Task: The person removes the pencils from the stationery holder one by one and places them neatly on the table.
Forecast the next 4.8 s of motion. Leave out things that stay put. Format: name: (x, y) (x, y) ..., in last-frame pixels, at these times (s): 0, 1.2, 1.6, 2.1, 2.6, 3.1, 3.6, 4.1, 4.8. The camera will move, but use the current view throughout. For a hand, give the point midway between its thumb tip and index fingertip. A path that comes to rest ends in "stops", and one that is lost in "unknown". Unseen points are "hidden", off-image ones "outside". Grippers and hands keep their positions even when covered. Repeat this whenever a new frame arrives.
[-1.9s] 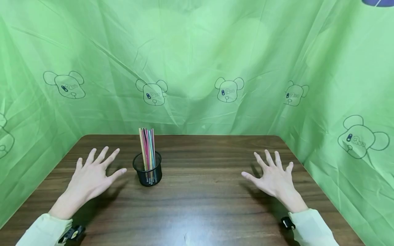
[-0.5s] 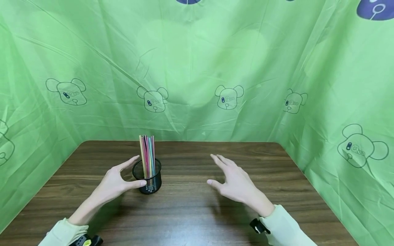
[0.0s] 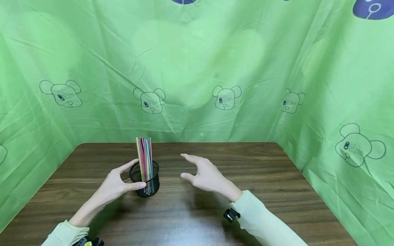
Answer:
dark red pencil: hidden (150, 162) (150, 163) (149, 163) (152, 162) (153, 151) (157, 135) (165, 132) (173, 159)
right hand: (179, 165) (148, 155) (147, 154) (146, 155) (149, 154) (149, 145) (156, 128) (163, 121) (169, 152)

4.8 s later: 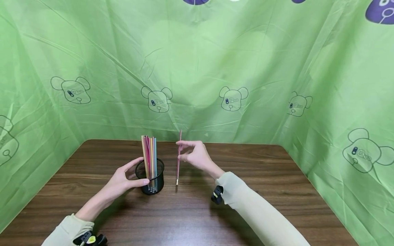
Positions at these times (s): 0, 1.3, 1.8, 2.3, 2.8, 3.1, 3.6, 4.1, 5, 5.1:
dark red pencil: (179, 158) (178, 179) (176, 181) (176, 182) stops
right hand: (175, 151) (174, 174) (173, 176) (174, 178) (175, 178) (175, 178) (175, 176) (175, 170) (166, 164) (166, 163)

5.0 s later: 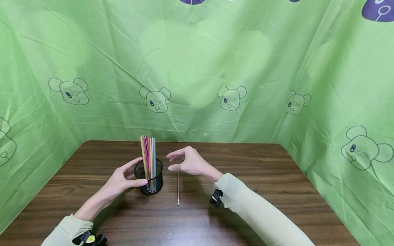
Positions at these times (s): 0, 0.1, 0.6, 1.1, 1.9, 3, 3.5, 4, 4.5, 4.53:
light blue pencil: (155, 162) (155, 162) (155, 162) (155, 162) (153, 163) (161, 145) (163, 142) (171, 142) (180, 151) (181, 151)
right hand: (165, 164) (165, 163) (157, 159) (152, 157) (148, 160) (156, 139) (159, 135) (168, 135) (177, 143) (178, 144)

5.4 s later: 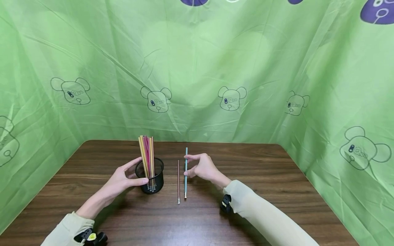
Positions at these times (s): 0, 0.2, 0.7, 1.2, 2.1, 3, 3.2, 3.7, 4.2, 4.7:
light blue pencil: (186, 173) (186, 175) (185, 178) (185, 179) stops
right hand: (182, 167) (182, 168) (182, 172) (182, 174) (180, 175) stops

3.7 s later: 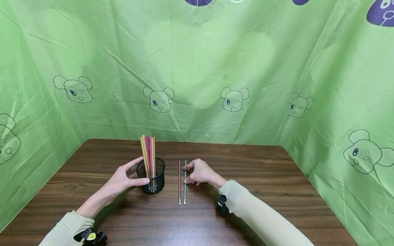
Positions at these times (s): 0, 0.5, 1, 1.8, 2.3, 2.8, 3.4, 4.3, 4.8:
right hand: (182, 178) (182, 178) (182, 177) (183, 171) (178, 170) (172, 166) (162, 161) (154, 157) (151, 158)

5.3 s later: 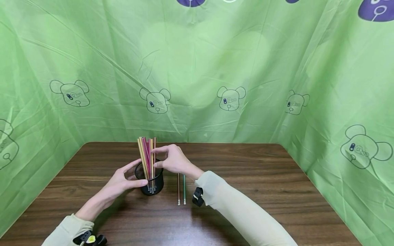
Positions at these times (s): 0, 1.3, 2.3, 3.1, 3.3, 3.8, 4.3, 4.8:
pink pencil: (154, 163) (156, 154) (162, 143) (177, 156) (180, 159) (187, 166) (190, 172) (191, 177)
right hand: (150, 159) (151, 152) (157, 137) (172, 151) (176, 154) (183, 161) (187, 168) (188, 173)

